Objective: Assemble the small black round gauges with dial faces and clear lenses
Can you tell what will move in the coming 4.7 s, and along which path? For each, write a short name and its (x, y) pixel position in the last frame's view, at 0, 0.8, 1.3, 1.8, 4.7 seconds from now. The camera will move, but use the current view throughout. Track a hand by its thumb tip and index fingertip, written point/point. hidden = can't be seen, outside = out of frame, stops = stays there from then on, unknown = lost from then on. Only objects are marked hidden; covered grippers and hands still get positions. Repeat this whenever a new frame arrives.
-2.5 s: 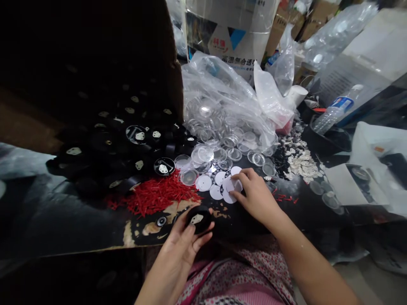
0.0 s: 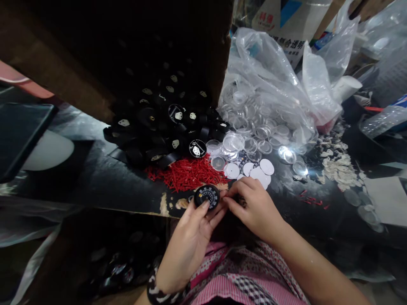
black round gauge case: (207, 197) (222, 193) (222, 202) (225, 199) (283, 230)
black dial face with white back: (208, 197) (224, 193) (225, 196) (226, 198) hidden
left hand: (209, 198)/(212, 185) (225, 199)/(223, 182) (225, 205)/(225, 191) (219, 199)/(223, 191) (290, 246)/(283, 219)
right hand: (227, 197)/(230, 197) (233, 199)/(233, 204) (233, 207)/(239, 216) (233, 200)/(230, 203) (285, 225)/(277, 229)

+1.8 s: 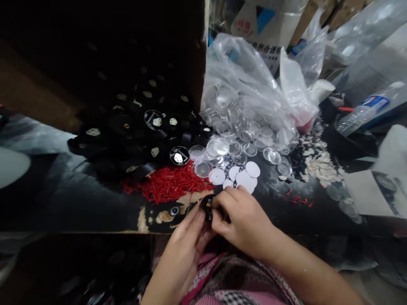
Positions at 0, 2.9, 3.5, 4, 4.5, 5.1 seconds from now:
black round gauge case: (209, 208) (265, 237) (244, 252) hidden hidden hidden
black round gauge case: (132, 168) hidden hidden hidden (136, 167) (212, 229)
left hand: (202, 208)/(208, 198) (272, 253)/(267, 224) (260, 262)/(257, 229) (123, 282)/(129, 261) (145, 170)/(142, 161) (217, 233)/(211, 214)
right hand: (216, 208)/(214, 211) (265, 233)/(260, 236) (254, 224)/(253, 247) (229, 242)/(225, 248) (220, 226)/(216, 235) (227, 228)/(217, 218)

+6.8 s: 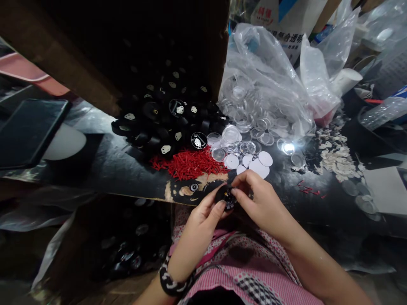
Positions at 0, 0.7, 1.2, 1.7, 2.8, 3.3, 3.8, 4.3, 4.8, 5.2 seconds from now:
black round gauge case: (225, 198) (200, 197) (198, 185) (190, 186) (212, 191) (214, 195) (213, 193) (214, 189) (215, 187) (222, 200)
black dial face with white back: (228, 199) (199, 197) (196, 185) (190, 185) (213, 190) (213, 191) (213, 192) (213, 188) (214, 186) (221, 201)
small red gauge needle: hidden hidden (216, 186) (219, 189) (218, 196) (217, 193) (216, 191) (215, 189) (216, 187) hidden
clear round lens: hidden hidden hidden hidden hidden hidden hidden (237, 161) (223, 184) (222, 201)
left hand: (225, 198)/(227, 184) (200, 198)/(199, 188) (200, 186)/(203, 174) (193, 189)/(190, 173) (215, 196)/(214, 184) (215, 200)/(215, 189) (206, 195)/(212, 186) (203, 189)/(214, 183) (203, 186)/(215, 181) (226, 203)/(225, 183)
right hand: (234, 191)/(233, 188) (219, 168)/(221, 167) (220, 184)/(222, 184) (225, 190)/(227, 192) (222, 196)/(223, 202) (223, 201)/(231, 212) (220, 194)/(220, 199) (235, 165)/(235, 152) (229, 177)/(220, 164) (223, 175)/(225, 190)

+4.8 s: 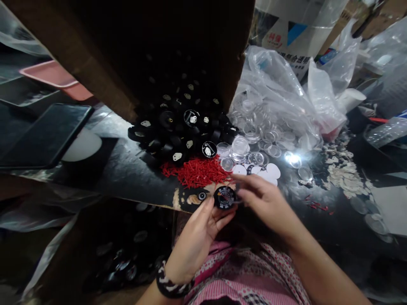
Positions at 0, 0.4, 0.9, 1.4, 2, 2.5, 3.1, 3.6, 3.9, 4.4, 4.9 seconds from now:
black round gauge case: (225, 197) (232, 212) (234, 216) (232, 213) (227, 211) (226, 206) hidden hidden hidden hidden hidden
black round gauge case: hidden hidden hidden hidden hidden hidden hidden hidden (213, 204) (209, 198) (219, 196)
black dial face with white back: (225, 197) (232, 213) (234, 217) (232, 214) (228, 211) hidden hidden hidden hidden hidden hidden
black dial face with white back: hidden hidden hidden hidden hidden hidden hidden (267, 179) (266, 182) (257, 185) (236, 201)
clear round lens: (233, 196) (232, 213) (234, 217) (232, 214) (228, 211) (227, 207) hidden hidden hidden hidden hidden
left hand: (213, 197)/(224, 192) (236, 215)/(234, 194) (239, 220)/(237, 198) (238, 215)/(236, 197) (228, 208)/(227, 192) (234, 208)/(233, 194) (142, 166)/(150, 150) unknown
right hand: (239, 188)/(230, 175) (235, 187)/(234, 202) (238, 187)/(238, 205) (236, 191)/(235, 203) (226, 230)/(221, 194) (234, 179)/(232, 198) (223, 218)/(224, 225) (264, 184)/(265, 171) (269, 179)/(268, 176) (262, 184)/(261, 184) (240, 197)/(241, 198)

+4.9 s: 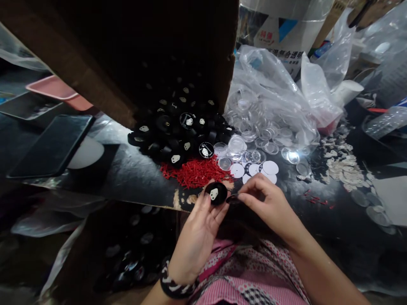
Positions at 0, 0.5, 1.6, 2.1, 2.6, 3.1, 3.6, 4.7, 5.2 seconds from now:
black round gauge case: (216, 194) (227, 204) (212, 211) (205, 204) (198, 195) (218, 197) (223, 202) (224, 193) (221, 206)
black dial face with white back: (232, 198) (229, 204) (213, 211) (206, 203) (199, 195) (221, 198) (226, 202) (225, 193) hidden
small red gauge needle: hidden hidden hidden hidden (215, 202) (224, 202) hidden (226, 193) hidden
clear round lens: hidden hidden hidden hidden hidden hidden hidden (228, 192) (222, 207)
left hand: (209, 194)/(213, 182) (224, 202)/(226, 188) (209, 209)/(210, 198) unknown

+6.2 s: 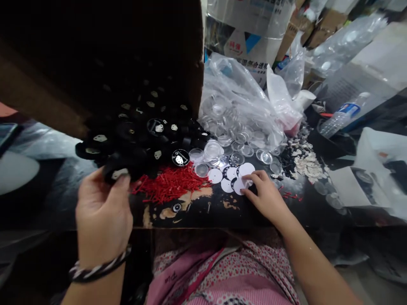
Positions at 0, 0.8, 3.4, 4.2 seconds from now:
black round gauge case: (118, 170) (201, 203) (210, 193) (206, 206)
black dial face with white back: (244, 186) (213, 207) (213, 192) (209, 206)
left hand: (130, 175)/(116, 163) (190, 201)/(199, 190) unknown
right hand: (245, 190)/(244, 178) (218, 204)/(214, 199) (215, 204)/(213, 208) (217, 209)/(218, 216)

